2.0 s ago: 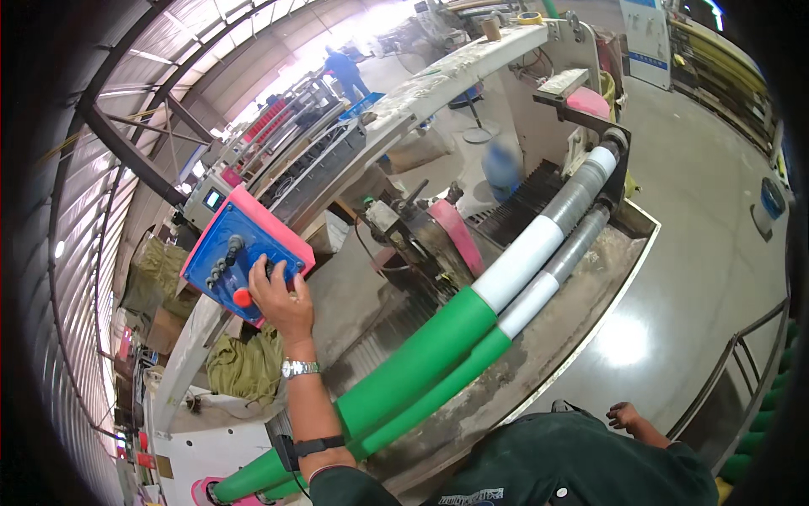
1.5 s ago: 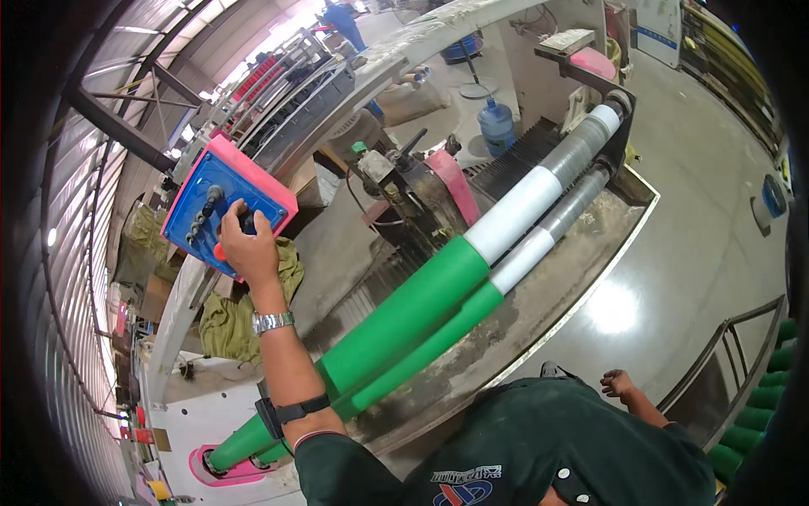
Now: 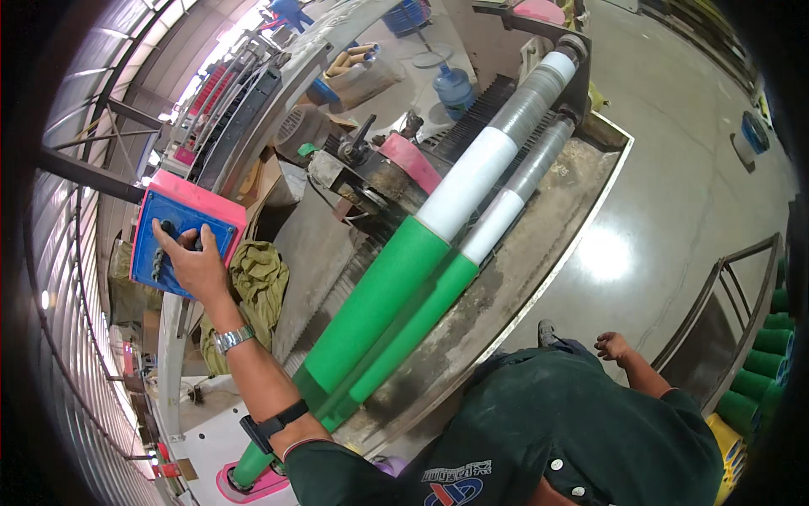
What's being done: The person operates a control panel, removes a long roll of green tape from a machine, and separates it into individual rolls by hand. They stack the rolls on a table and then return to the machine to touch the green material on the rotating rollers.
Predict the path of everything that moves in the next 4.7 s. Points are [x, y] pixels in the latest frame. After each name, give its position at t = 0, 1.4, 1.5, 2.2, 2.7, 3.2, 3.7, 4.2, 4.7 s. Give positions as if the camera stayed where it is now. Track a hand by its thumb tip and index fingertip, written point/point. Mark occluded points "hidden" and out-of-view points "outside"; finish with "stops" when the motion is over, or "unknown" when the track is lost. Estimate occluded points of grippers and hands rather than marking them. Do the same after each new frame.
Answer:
left hand: [201, 229]/[155, 228] [372, 265]/[370, 256] [502, 299]/[498, 282] [614, 294]/[616, 277] [640, 231]/[639, 223] [727, 244]/[728, 234] [760, 287]/[767, 274] [764, 306]/[764, 302] unknown
right hand: [594, 346]/[596, 340] [586, 391]/[588, 392] [585, 392]/[589, 392] [612, 401]/[613, 401] [728, 308]/[733, 302] unknown

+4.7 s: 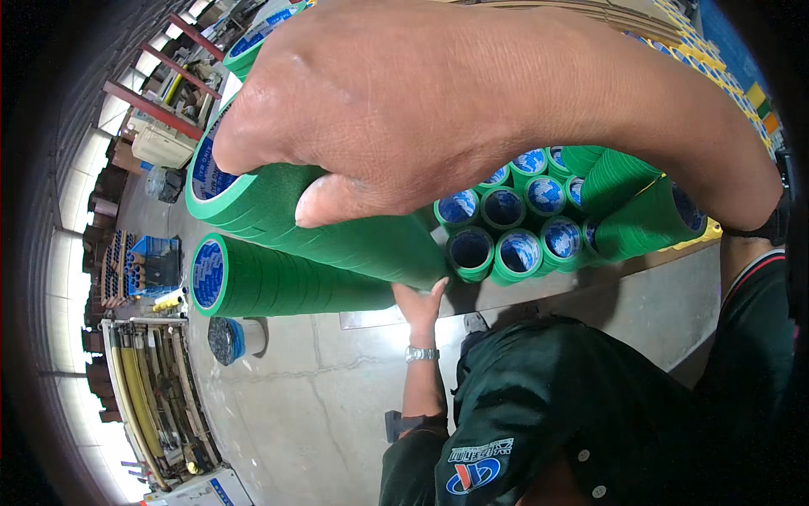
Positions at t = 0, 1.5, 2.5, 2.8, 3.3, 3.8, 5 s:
tall stack of green tape rolls: [322, 230] [264, 261] [488, 57] [492, 57] [539, 35] [542, 29] [522, 44]
left hand: [445, 279]/[406, 265] [423, 278]/[402, 269] [523, 172]/[499, 139] [525, 159]/[506, 130] [505, 123]/[480, 93] [517, 125]/[494, 85] [551, 83]/[505, 26]
right hand: [315, 181]/[273, 145] [321, 187]/[287, 152] outside [549, 0]/outside [572, 9]/outside [576, 8]/outside [555, 8]/outside

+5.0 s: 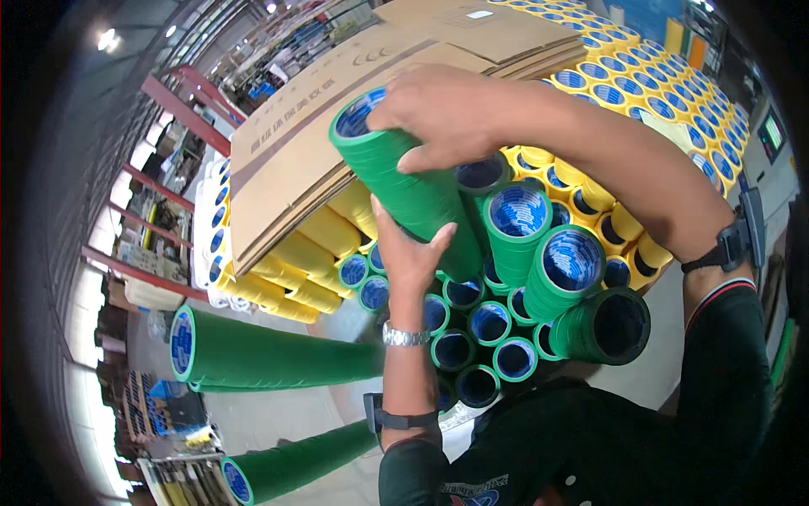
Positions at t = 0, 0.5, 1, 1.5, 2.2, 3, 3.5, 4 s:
tall stack of green tape rolls: [411, 190] [412, 193] [433, 216] stops
medium stack of green tape rolls: hidden hidden [377, 187] [451, 295] [471, 285] [465, 289] stops
single green tape roll: hidden hidden hidden [426, 201] [426, 201] [420, 199] [413, 186] [440, 236]
left hand: [452, 224]/[385, 183] [432, 224]/[396, 183] [417, 240]/[360, 210] [487, 322]/[461, 302] [489, 313]/[460, 284] [449, 241]/[390, 220] [452, 220]/[399, 202] [407, 233]/[377, 205]
right hand: [413, 164]/[405, 136] [396, 155]/[383, 136] [416, 224]/[407, 201] [489, 310]/[486, 303] [495, 292]/[495, 284] [452, 221]/[446, 208] [436, 191]/[440, 183] [479, 253]/[472, 237]

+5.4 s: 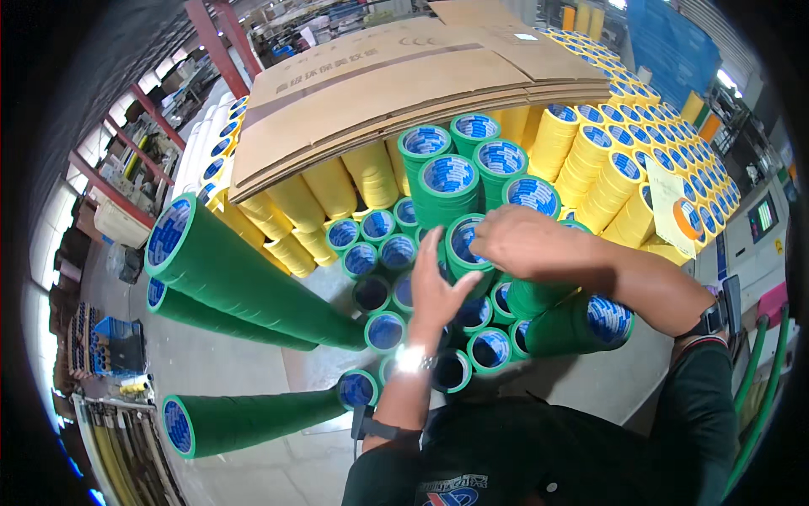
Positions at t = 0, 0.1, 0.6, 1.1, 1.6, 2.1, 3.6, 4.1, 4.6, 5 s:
tall stack of green tape rolls: [243, 420] [243, 420] [243, 420] [243, 420] [241, 411] [259, 386] stops
single green tape roll: hidden hidden hidden [352, 394] [352, 394] [352, 394] [365, 385] [367, 390] [448, 249] [475, 232]
left hand: [477, 271]/[438, 227] [489, 276]/[450, 226] [448, 310]/[419, 288] [371, 432]/[349, 431] [351, 407]/[323, 400] [368, 393]/[350, 381] [385, 403]/[355, 390] [376, 402]/[354, 389] [371, 411]/[356, 398] [375, 419]/[367, 408]
right hand: [494, 260]/[489, 251] [499, 257]/[489, 242] [552, 212]/[535, 180] [328, 405]/[243, 395] [220, 431]/[206, 423] [250, 403]/[234, 392] [385, 402]/[382, 397] [386, 400]/[382, 392] [456, 284]/[460, 269] [478, 253]/[480, 239]

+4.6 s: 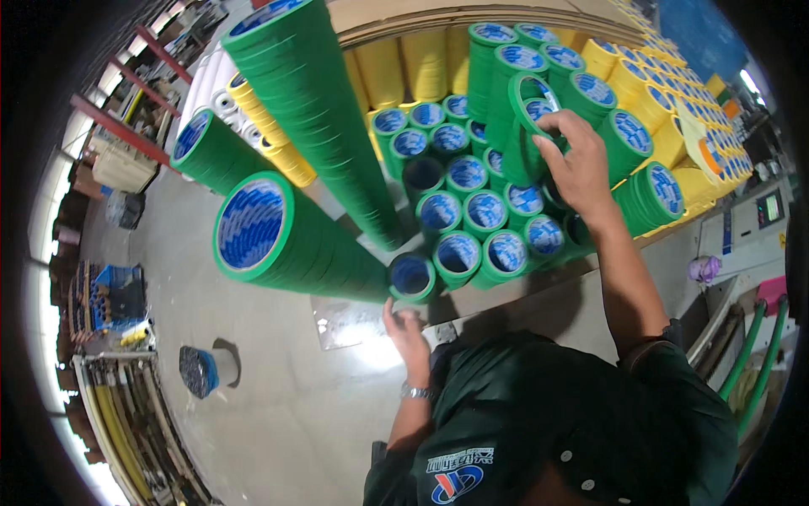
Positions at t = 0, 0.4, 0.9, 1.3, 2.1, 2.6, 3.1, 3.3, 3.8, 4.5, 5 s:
short stack of green tape rolls: [412, 278] [412, 278] [412, 278] [412, 278] [422, 299] [436, 335] [471, 371] [499, 378] [532, 399] [488, 486] outside
left hand: [410, 311]/[391, 299] [410, 324]/[400, 313] [418, 319]/[400, 309] [423, 311]/[404, 296] [412, 308]/[409, 298] [402, 331]/[429, 319] [385, 357]/[411, 321] [368, 363]/[391, 315] [348, 408]/[365, 369] [356, 476]/[361, 455] [368, 496]/[371, 481]
right hand: [538, 141]/[542, 127] [541, 134]/[544, 120] [529, 152]/[527, 126] [439, 311]/[420, 295] [453, 323]/[451, 319] [472, 364]/[472, 358] [570, 428]/[558, 419] [572, 408]/[556, 400] [589, 405]/[560, 396] [574, 433]/[542, 440] [571, 439]/[542, 454]

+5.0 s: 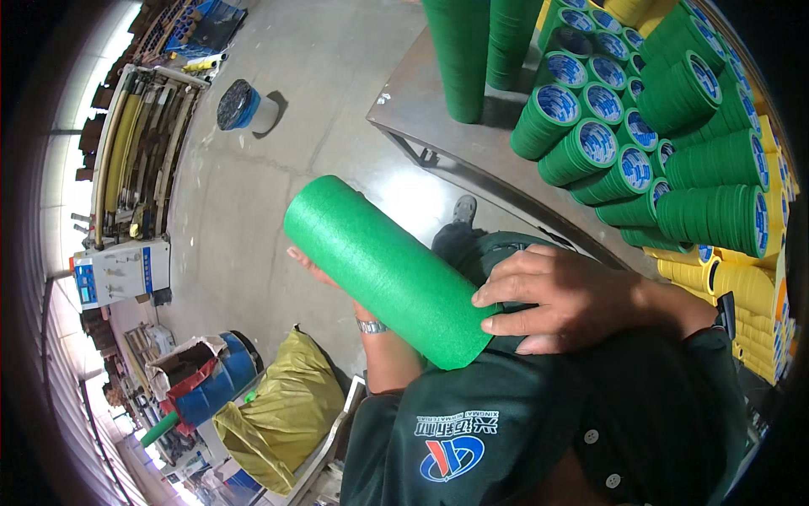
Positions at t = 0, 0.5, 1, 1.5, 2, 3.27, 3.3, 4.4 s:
short stack of green tape rolls: [389, 271] [402, 251] [403, 241] [402, 241] [402, 245] [417, 178] [417, 179] [442, 139]
left hand: [286, 247]/[304, 223] [289, 240]/[304, 225] [291, 234]/[297, 230] [291, 239]/[312, 200] [301, 225]/[293, 211] unknown
right hand: [527, 351]/[491, 331] [524, 350]/[478, 307] [517, 332]/[475, 298] [514, 331]/[482, 301] [518, 339]/[480, 303] [492, 316]/[460, 271] [492, 317]/[459, 271] [481, 299]/[440, 229]

